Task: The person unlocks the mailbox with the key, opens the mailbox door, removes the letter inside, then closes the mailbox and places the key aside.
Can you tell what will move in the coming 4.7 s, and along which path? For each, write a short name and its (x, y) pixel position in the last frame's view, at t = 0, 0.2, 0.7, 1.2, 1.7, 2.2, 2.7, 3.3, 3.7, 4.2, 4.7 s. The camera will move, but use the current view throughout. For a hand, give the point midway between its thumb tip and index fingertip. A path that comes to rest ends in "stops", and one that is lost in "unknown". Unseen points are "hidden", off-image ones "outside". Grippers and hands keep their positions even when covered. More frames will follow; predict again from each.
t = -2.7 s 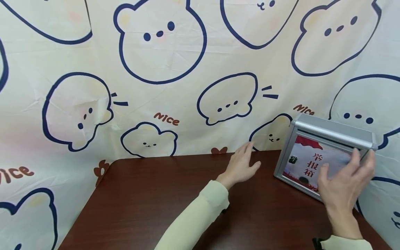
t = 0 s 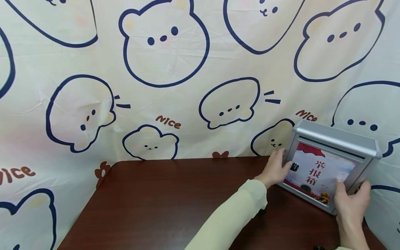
silver metal mailbox with picture door: (324, 167) (325, 168) (324, 168) (320, 165) (303, 155) (275, 149) (253, 147) (232, 143) (220, 143) (212, 144) (210, 147)
small black-headed keys: (294, 167) (294, 167) (293, 169) (289, 167) (273, 159) (248, 156) (229, 157) (212, 155) (201, 155) (194, 158) (194, 161)
left hand: (285, 156) (285, 156) (286, 156) (281, 153) (265, 145) (240, 142) (221, 143) (203, 142) (191, 143) (183, 145) (182, 148)
right hand: (345, 175) (345, 176) (344, 178) (341, 172) (318, 164) (290, 158) (269, 154) (249, 145) (237, 144) (229, 145) (227, 147)

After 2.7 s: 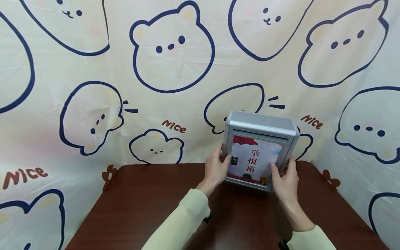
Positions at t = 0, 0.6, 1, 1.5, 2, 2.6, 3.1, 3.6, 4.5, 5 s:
silver metal mailbox with picture door: (258, 151) (237, 147) (225, 147) (217, 148) (215, 151) (215, 154) stops
small black-headed keys: (234, 160) (217, 158) (206, 159) (199, 162) (199, 164) (199, 168) stops
left hand: (226, 147) (208, 146) (197, 147) (188, 149) (187, 152) (188, 155) (189, 158) (189, 158) (186, 157) (181, 133)
right hand: (274, 158) (254, 149) (242, 148) (233, 149) (232, 151) (231, 155) (231, 156) (231, 155) (236, 158) (235, 158)

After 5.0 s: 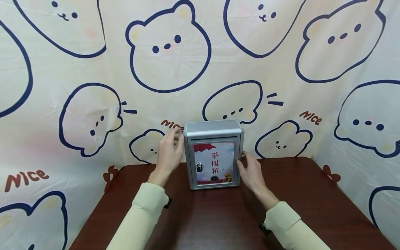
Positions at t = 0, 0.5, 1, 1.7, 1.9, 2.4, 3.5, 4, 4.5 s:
left hand: (179, 132) (189, 123) (187, 125) stops
right hand: (235, 156) (234, 156) (235, 157) (235, 157) (236, 158) (225, 164) (194, 171) stops

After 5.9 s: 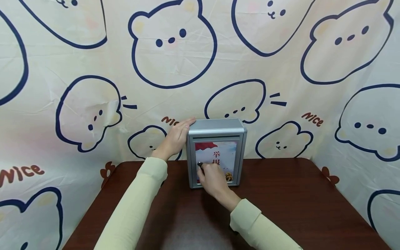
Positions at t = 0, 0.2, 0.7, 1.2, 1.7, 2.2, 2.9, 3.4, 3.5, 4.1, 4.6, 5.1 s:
small black-headed keys: (201, 165) (200, 165) (200, 165) (200, 166) (200, 168) (202, 170) (202, 173) (204, 174) (204, 174) (206, 176) (208, 179) (211, 182)
right hand: (196, 172) (196, 172) (196, 173) (196, 174) (197, 176) (197, 179) (199, 181) (200, 183) (200, 183) (202, 185) (204, 187) (207, 189)

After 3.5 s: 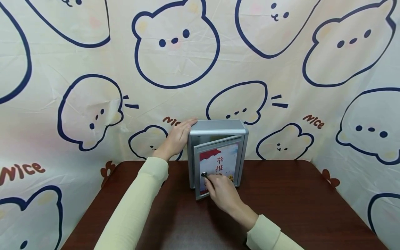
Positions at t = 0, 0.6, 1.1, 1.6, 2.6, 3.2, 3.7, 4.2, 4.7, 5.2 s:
small black-headed keys: (205, 175) (207, 177) (209, 179) (212, 183) (220, 188) (227, 191) (235, 194) (239, 196) (242, 197) (246, 196)
right hand: (201, 184) (203, 186) (205, 187) (208, 189) (217, 195) (224, 197) (231, 197) (236, 199) (239, 199) (243, 199)

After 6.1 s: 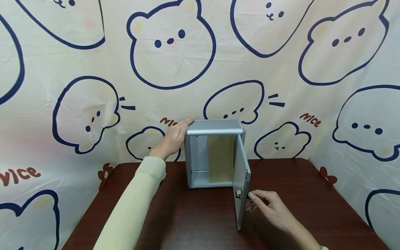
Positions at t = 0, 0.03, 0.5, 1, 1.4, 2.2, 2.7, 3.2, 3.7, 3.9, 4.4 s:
right hand: (244, 198) (244, 198) (248, 189) (250, 187) (242, 190) (238, 189) (245, 192) stops

